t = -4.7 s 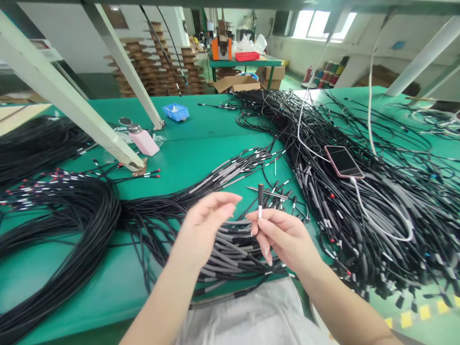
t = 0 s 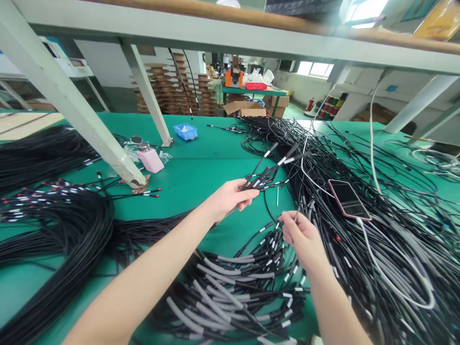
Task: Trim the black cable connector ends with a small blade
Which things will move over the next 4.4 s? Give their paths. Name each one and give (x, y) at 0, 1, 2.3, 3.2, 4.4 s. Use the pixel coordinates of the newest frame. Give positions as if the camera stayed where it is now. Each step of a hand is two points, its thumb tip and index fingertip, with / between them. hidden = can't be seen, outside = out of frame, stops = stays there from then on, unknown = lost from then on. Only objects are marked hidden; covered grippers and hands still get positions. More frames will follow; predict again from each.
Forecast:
black cable bunch with connector ends: (260, 180) (199, 209) (208, 217) stops
small metal blade: (295, 218) (259, 208) (251, 209) (244, 226) (243, 224)
left hand: (261, 192)/(250, 196) (217, 212)/(218, 222) (230, 228)/(226, 233) (233, 234)/(229, 238) (232, 233)/(233, 236)
right hand: (284, 212)/(280, 222) (230, 221)/(232, 228) (250, 212)/(246, 217) (242, 226)/(244, 229) (239, 224)/(245, 231)

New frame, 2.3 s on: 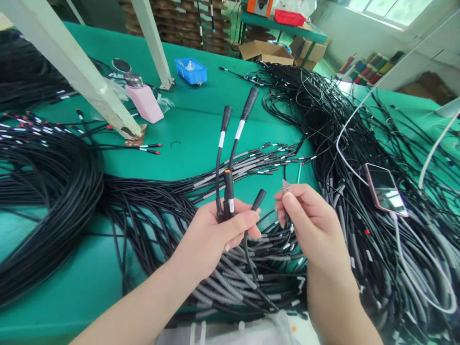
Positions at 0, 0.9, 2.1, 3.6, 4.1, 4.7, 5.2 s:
black cable bunch with connector ends: (227, 192) (226, 194) (227, 193) (244, 206) (240, 205) stops
small metal blade: (287, 189) (274, 210) (274, 208) (289, 205) (271, 217) (275, 218) (273, 211)
left hand: (260, 213)/(252, 218) (262, 220)/(256, 224) (260, 219)/(259, 221) (278, 239)/(261, 236) (279, 236)/(254, 245) stops
right hand: (286, 193)/(277, 199) (272, 209)/(276, 215) (270, 208)/(278, 218) (271, 206)/(273, 221) (271, 216)/(276, 222) (274, 215)/(280, 226) (274, 213)/(281, 223)

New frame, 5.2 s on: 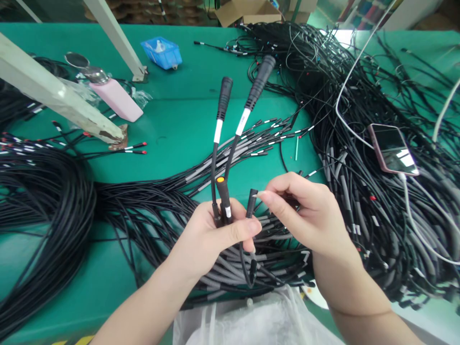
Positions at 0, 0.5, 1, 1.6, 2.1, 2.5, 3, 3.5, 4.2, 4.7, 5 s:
black cable bunch with connector ends: (223, 196) (224, 199) (221, 195) (215, 191) (215, 193) (214, 194) (216, 197) (216, 194) stops
small metal blade: (262, 196) (261, 204) (265, 201) (260, 187) (261, 182) (278, 176) (286, 184) (288, 181) (277, 175) (264, 189) (261, 195)
left hand: (266, 221)/(244, 236) (269, 223)/(245, 238) (262, 212)/(255, 231) (257, 208)/(265, 226) (256, 210)/(262, 232) (259, 211)/(263, 233) (263, 216)/(262, 241) (258, 213)/(259, 242) (258, 205)/(258, 221) (259, 208)/(251, 220) (259, 209)/(248, 225)
right hand: (261, 197)/(271, 206) (257, 205)/(267, 217) (266, 194)/(268, 210) (261, 189)/(260, 200) (266, 185)/(262, 193) (277, 175)/(272, 183) (266, 190)/(268, 204) (267, 190)/(266, 197) (281, 176)/(261, 179) (264, 189)/(273, 198) (259, 194)/(269, 205)

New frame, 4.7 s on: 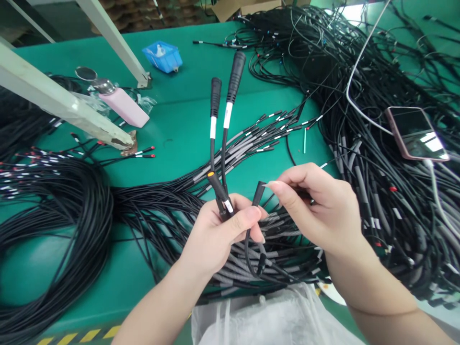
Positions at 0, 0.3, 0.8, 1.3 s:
black cable bunch with connector ends: (220, 190) (220, 190) (224, 190) (228, 194)
small metal blade: (270, 185) (267, 191) (275, 180) (267, 199)
left hand: (265, 205)/(259, 218) (266, 206)/(255, 222) (275, 222)/(247, 218) (278, 224)/(244, 223)
right hand: (270, 185)/(280, 193) (265, 191)/(276, 201) (274, 177)/(280, 193) (267, 199)/(276, 209)

